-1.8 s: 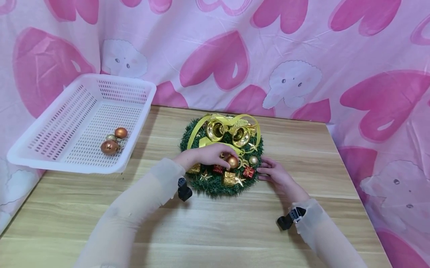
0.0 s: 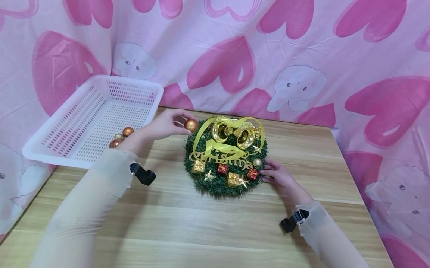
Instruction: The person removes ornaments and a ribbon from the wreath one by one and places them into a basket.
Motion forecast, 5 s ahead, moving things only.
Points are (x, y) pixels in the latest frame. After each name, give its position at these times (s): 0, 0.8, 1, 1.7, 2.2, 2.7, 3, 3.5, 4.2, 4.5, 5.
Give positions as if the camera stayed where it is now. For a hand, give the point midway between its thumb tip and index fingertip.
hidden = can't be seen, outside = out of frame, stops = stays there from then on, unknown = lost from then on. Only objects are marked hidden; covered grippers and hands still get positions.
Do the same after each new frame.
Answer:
orange ball ornament: (191, 126) (149, 116) (140, 117) (122, 131) (129, 142) (142, 125) stops
left hand: (193, 126) (150, 117) (141, 117) (124, 131) (123, 140) (139, 126) (169, 117) (225, 129) (259, 152) (261, 161) (259, 166)

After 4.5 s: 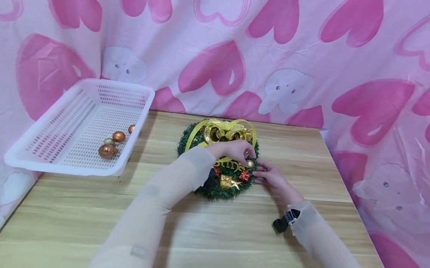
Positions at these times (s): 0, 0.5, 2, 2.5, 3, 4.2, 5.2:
small gold ball ornament: (250, 165) (249, 165) (249, 148) (235, 137) (214, 126) (166, 113) (130, 116)
left hand: (253, 162) (251, 167) (252, 151) (238, 140) (217, 129) (167, 115) (130, 117)

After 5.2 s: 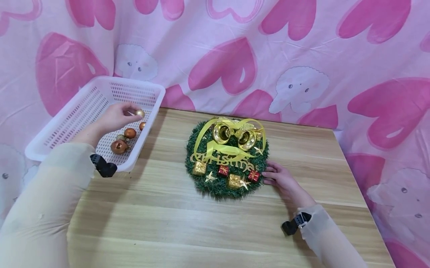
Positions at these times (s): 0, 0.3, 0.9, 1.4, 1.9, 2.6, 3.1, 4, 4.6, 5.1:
small gold ball ornament: (140, 114) (132, 118) (134, 135) (134, 143) stops
left hand: (141, 115) (133, 120) (130, 128) (149, 114) (184, 115) (215, 140) (210, 139) (200, 134) (213, 119) (225, 133)

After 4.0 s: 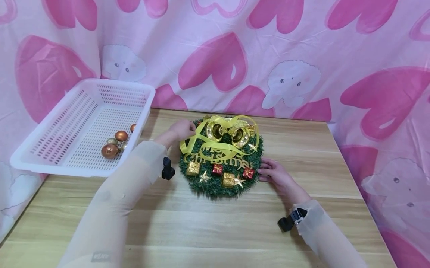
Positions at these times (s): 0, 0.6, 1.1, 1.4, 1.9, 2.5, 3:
yellow ribbon: (215, 136) (217, 131) (224, 138) (221, 143) (220, 143) (217, 135) (215, 127)
left hand: (193, 134) (205, 118) (218, 132) (209, 142) (207, 147) (209, 128) (210, 112)

